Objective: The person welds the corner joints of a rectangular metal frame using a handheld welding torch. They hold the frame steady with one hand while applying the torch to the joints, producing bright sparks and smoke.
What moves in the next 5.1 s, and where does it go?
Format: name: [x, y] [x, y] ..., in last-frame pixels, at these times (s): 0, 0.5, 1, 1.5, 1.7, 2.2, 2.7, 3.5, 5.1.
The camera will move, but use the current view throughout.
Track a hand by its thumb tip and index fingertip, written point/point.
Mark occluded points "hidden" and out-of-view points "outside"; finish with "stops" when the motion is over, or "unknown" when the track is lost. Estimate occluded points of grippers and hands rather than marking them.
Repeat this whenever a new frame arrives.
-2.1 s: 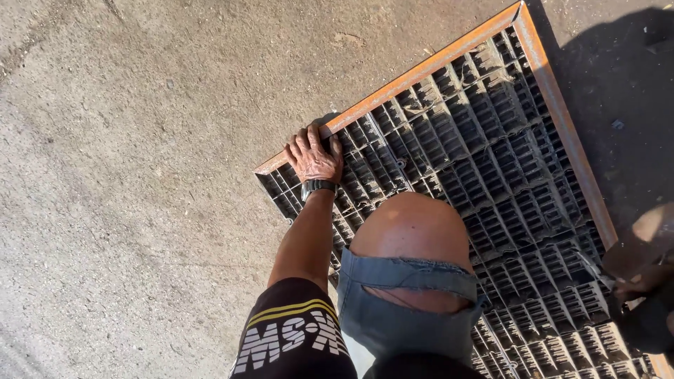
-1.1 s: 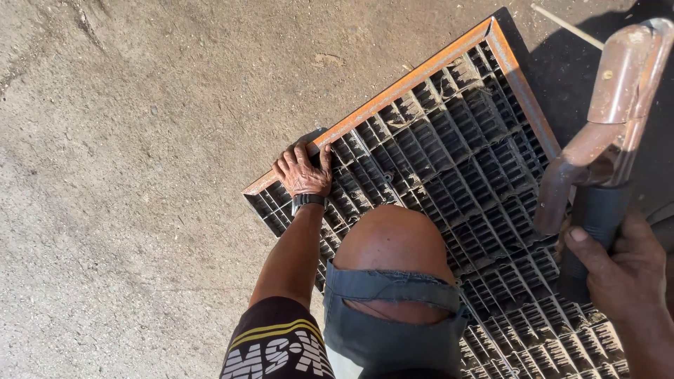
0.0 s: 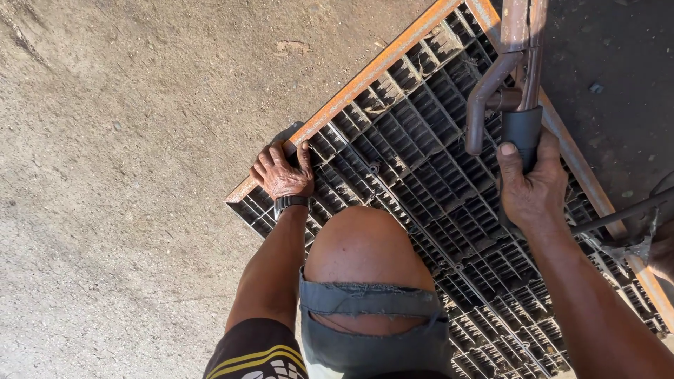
welding electrode holder with black handle: [520, 97] [515, 93] [521, 95] [516, 94] [513, 92] [500, 73] [494, 116] [504, 135] hidden
left hand: [304, 145]/[281, 142] [304, 144]/[281, 142] [304, 144]/[282, 142] [303, 146]/[280, 143] [303, 145]/[279, 143] [289, 143]/[266, 143] unknown
right hand: [506, 155]/[533, 120] [502, 151]/[530, 118] [505, 156]/[535, 121] [503, 151]/[531, 116] [502, 152]/[525, 123] [499, 143]/[520, 114] [498, 181]/[521, 147] [503, 193]/[535, 159] outside

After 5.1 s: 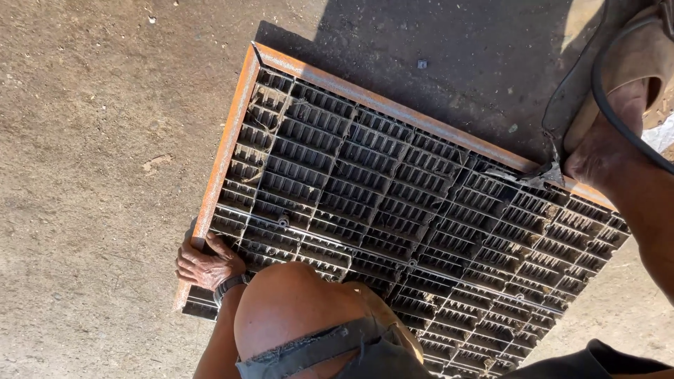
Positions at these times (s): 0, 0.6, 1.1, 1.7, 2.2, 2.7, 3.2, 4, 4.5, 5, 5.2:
metal welding ground clamp: [548, 173] [516, 163] [514, 141] [512, 160] [458, 127] [427, 109] [399, 104] [406, 98] [443, 96] [440, 105] [398, 115]
left hand: [203, 233]/[185, 237] [213, 231]/[198, 239] stops
right hand: [596, 44]/outside [497, 164]/[525, 116] [477, 179]/[508, 115] [502, 187]/[515, 136] [448, 153]/[472, 75] [404, 134]/[434, 60] [375, 122]/[413, 57] [389, 113]/[419, 48] [432, 91]/[473, 34] [413, 129]/[453, 56] [393, 132]/[422, 56]

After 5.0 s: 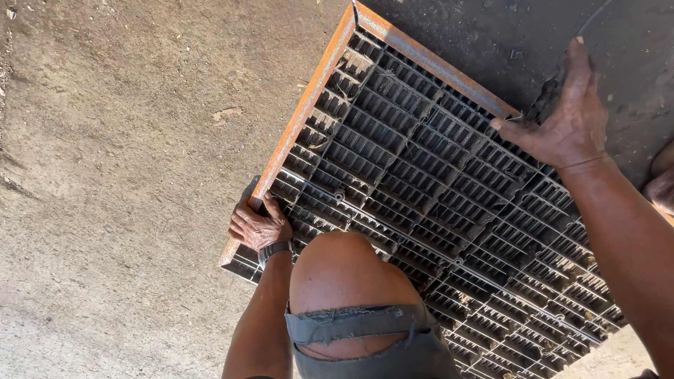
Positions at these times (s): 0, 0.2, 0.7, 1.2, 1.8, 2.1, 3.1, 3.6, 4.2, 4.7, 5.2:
metal welding ground clamp: [543, 103] [492, 108] [468, 93] [474, 97] [474, 112] [566, 102] [585, 83] [576, 111] [441, 256] stops
left hand: [267, 194]/[250, 201] [267, 194]/[250, 199] [267, 194]/[249, 198] [268, 193]/[252, 201] [268, 194]/[251, 200] [267, 194]/[249, 199] [267, 193]/[251, 200] [265, 194]/[249, 200] [233, 223]/[218, 227] [185, 270]/[172, 273] [182, 280]/[170, 285]
right hand: [500, 125]/[576, 50] [477, 125]/[537, 46] [442, 104]/[497, 34] [460, 105]/[486, 53] [475, 123]/[491, 59] [579, 77]/[611, 54] [586, 84]/[643, 74] [550, 151]/[648, 102] [647, 237]/outside [586, 254]/[612, 272] [575, 266]/[590, 253]

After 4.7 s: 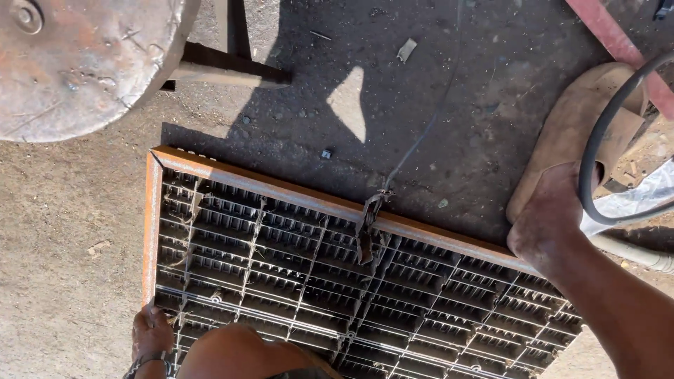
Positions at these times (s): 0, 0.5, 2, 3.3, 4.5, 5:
left hand: [155, 307]/[141, 312] [152, 317]/[140, 325] [233, 227]/[214, 227] stops
right hand: [530, 236]/[553, 250] [523, 249]/[535, 236] unknown

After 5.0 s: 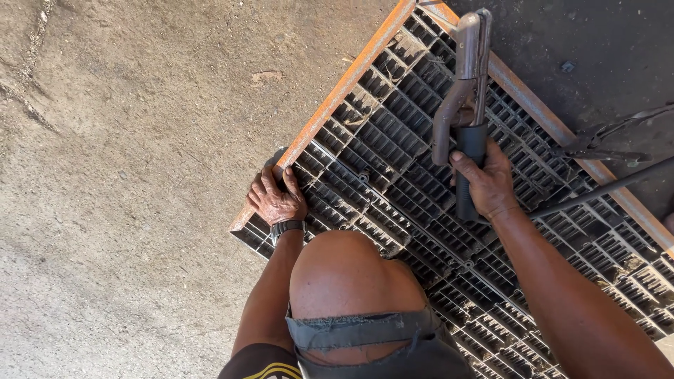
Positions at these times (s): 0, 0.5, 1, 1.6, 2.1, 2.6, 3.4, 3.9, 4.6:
welding electrode holder with black handle: [469, 112] [458, 112] [458, 106] [456, 121] [455, 120] [453, 121] [440, 127] [442, 130] [453, 122]
right hand: [456, 150]/[460, 140] [446, 150]/[458, 139] [448, 145]/[457, 138] [444, 157]/[456, 147] [445, 157]/[456, 146] [443, 159]/[454, 148] [435, 165]/[450, 148] [436, 167]/[449, 151] [446, 160]/[454, 152]

